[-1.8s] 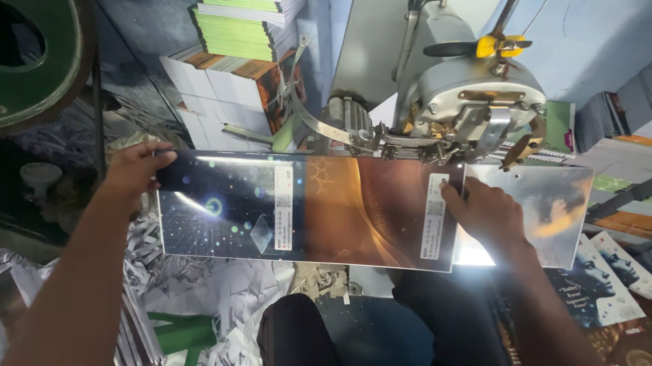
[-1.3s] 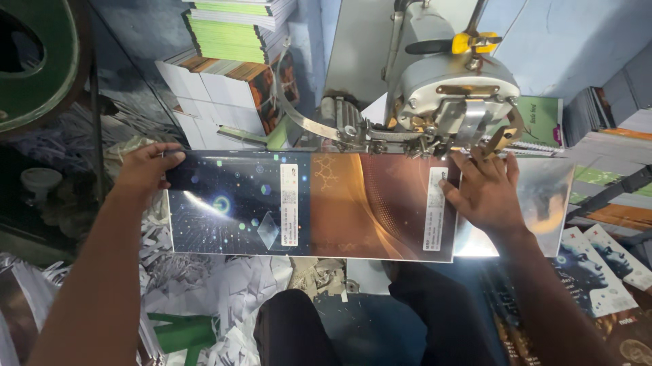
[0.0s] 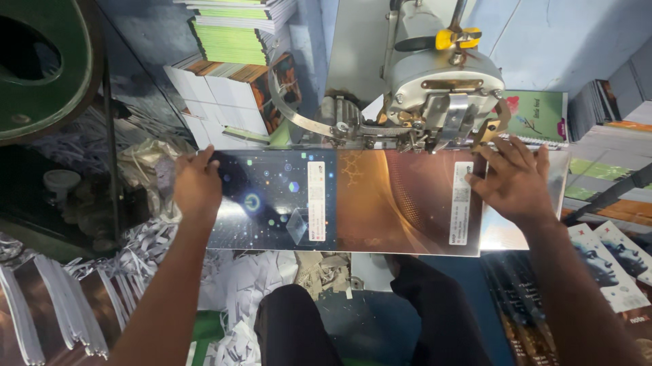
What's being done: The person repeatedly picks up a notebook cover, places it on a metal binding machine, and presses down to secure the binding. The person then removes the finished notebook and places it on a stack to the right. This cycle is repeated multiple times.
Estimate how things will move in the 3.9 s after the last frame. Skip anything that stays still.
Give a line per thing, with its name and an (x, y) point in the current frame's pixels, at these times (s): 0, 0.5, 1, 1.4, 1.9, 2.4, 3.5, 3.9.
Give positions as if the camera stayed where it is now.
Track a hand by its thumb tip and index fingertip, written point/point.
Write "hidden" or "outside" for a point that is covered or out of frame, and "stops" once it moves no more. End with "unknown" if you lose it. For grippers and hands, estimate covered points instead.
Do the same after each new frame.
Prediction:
long blue and brown glossy notebook: (337, 201) (360, 202) (372, 201) (401, 201) (410, 201) (421, 200) (455, 199) (482, 200)
left hand: (217, 163)/(212, 148) (238, 167)/(233, 148) (249, 167)/(243, 148) (277, 167)/(271, 147) (285, 168)/(275, 146) (289, 179)/(287, 164) (319, 178)/(322, 164) (345, 178)/(350, 165)
right hand: (470, 183)/(482, 150) (493, 183)/(505, 147) (505, 181)/(518, 145) (538, 180)/(552, 144) (551, 179)/(563, 143) (474, 169)/(484, 147) (459, 171)/(475, 138) (449, 175)/(463, 144)

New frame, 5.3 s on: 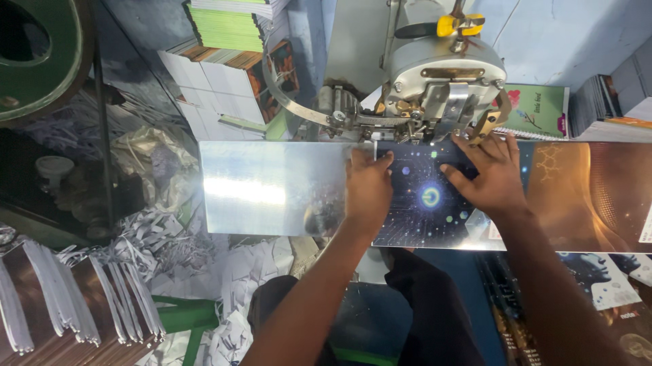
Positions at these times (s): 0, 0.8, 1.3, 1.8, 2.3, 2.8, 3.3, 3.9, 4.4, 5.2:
long blue and brown glossy notebook: (530, 196) (554, 196) (553, 199) (557, 201) (614, 211) outside outside outside outside (629, 306)
left hand: (386, 172)/(393, 155) (411, 172)/(416, 156) (411, 175)/(415, 157) (413, 178)/(419, 158) (412, 181)/(416, 153) (415, 182)/(419, 152) (417, 185)/(419, 155) (415, 189)/(418, 157) (416, 188)/(419, 156) (390, 196)/(407, 163)
right hand: (445, 171)/(457, 137) (469, 172)/(483, 141) (482, 178)/(485, 139) (558, 190)/(538, 144) (616, 196)/(621, 168) outside outside outside (639, 284)/outside (432, 205)/(439, 170)

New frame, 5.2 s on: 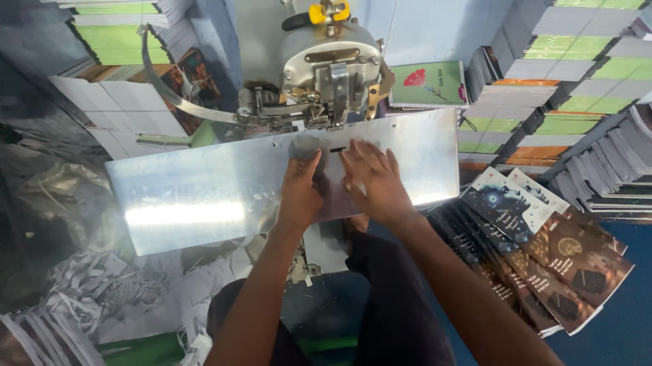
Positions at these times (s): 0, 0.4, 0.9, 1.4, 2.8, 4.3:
left hand: (312, 185)/(320, 151) (295, 191)/(302, 165) (226, 202)/(225, 181) (233, 201)/(234, 192) (74, 341)/(45, 315) outside
right hand: (348, 186)/(346, 152) (342, 190)/(340, 159) (332, 193)/(338, 157) (254, 195)/(240, 165) (226, 185)/(213, 144) (228, 185)/(217, 146)

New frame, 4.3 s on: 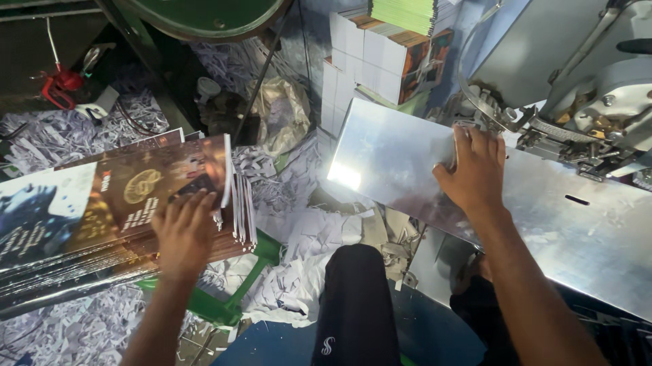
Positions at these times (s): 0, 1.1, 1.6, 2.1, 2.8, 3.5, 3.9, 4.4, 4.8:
long blue and brown glossy notebook: (94, 206) (187, 203) (209, 199) (214, 196) (253, 188) (291, 181) (293, 174) (303, 150) (283, 156)
left hand: (209, 215)/(208, 195) (292, 202)/(293, 190) (272, 159)/(270, 142) (272, 156)/(266, 142) (259, 143)/(242, 147) (198, 137)/(166, 129) (148, 159)/(148, 176) (101, 175)/(92, 153) (89, 139)/(84, 128)
right hand: (437, 167)/(456, 127) (321, 198)/(315, 183) (343, 201)/(337, 186) (350, 200)/(360, 171) (390, 192)/(383, 186) (432, 194)/(423, 185) (437, 187)/(427, 181) (449, 164)/(441, 159) (459, 157)/(437, 161)

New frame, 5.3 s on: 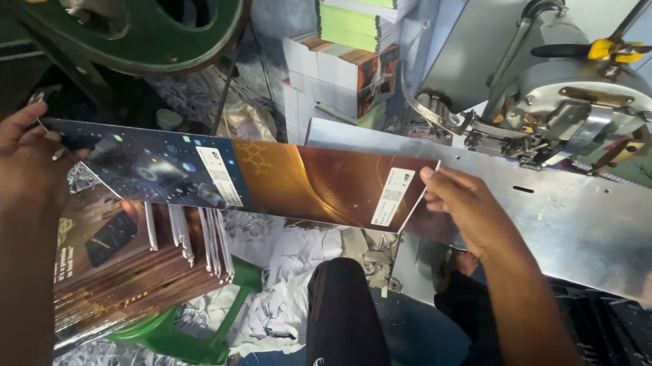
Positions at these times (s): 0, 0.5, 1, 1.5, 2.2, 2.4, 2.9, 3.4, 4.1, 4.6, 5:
long blue and brown glossy notebook: (242, 175) (232, 150) (254, 126) (308, 152) (350, 170) (363, 173) (388, 181) (397, 184) (402, 185) (424, 192) (444, 197)
left hand: (52, 134)/(37, 108) (65, 98)/(39, 65) (104, 52)/(100, 40) (184, 85)/(192, 67) (240, 109)/(248, 94) (253, 113)/(261, 95) (276, 120)/(282, 101) (283, 120)/(289, 101) (283, 123)/(294, 106) (305, 134)/(313, 113) (323, 135)/(331, 115)
right hand: (429, 175)/(419, 180) (417, 186)/(409, 193) (419, 168)/(406, 165) (445, 159)/(440, 165) (492, 167)/(499, 189) (509, 170)/(515, 191) (540, 180)/(550, 201) (551, 192)/(565, 169) (555, 192)/(570, 167) (581, 200)/(596, 178) (607, 206)/(619, 182)

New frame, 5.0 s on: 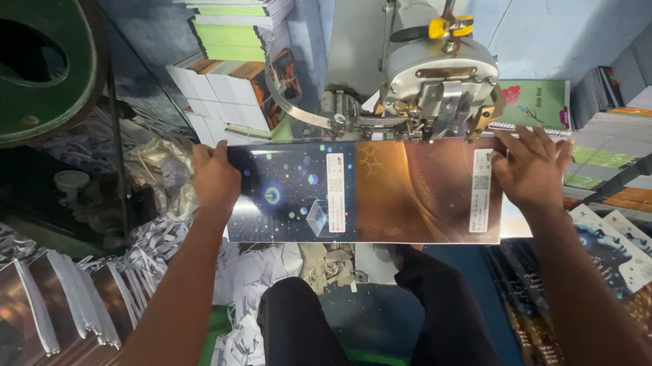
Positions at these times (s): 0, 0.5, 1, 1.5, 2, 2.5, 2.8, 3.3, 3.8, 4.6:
long blue and brown glossy notebook: (357, 192) (363, 192) (389, 191) (402, 191) (407, 193) (440, 191) (449, 193) (451, 192) (470, 190) (506, 188)
left hand: (224, 165)/(225, 142) (230, 163)/(232, 141) (254, 161)/(257, 139) (266, 162)/(270, 139) (271, 170)/(275, 155) (303, 173)/(309, 155) (313, 173)/(319, 155) (314, 172)/(320, 156) (332, 173)/(341, 155) (365, 167)/(371, 150)
right hand: (496, 159)/(501, 133) (505, 158)/(509, 133) (536, 155)/(540, 130) (549, 156)/(555, 134) (516, 148)/(525, 140) (450, 161)/(458, 133) (459, 164)/(472, 141) (460, 163)/(475, 138) (425, 164)/(442, 133) (457, 162)/(476, 133)

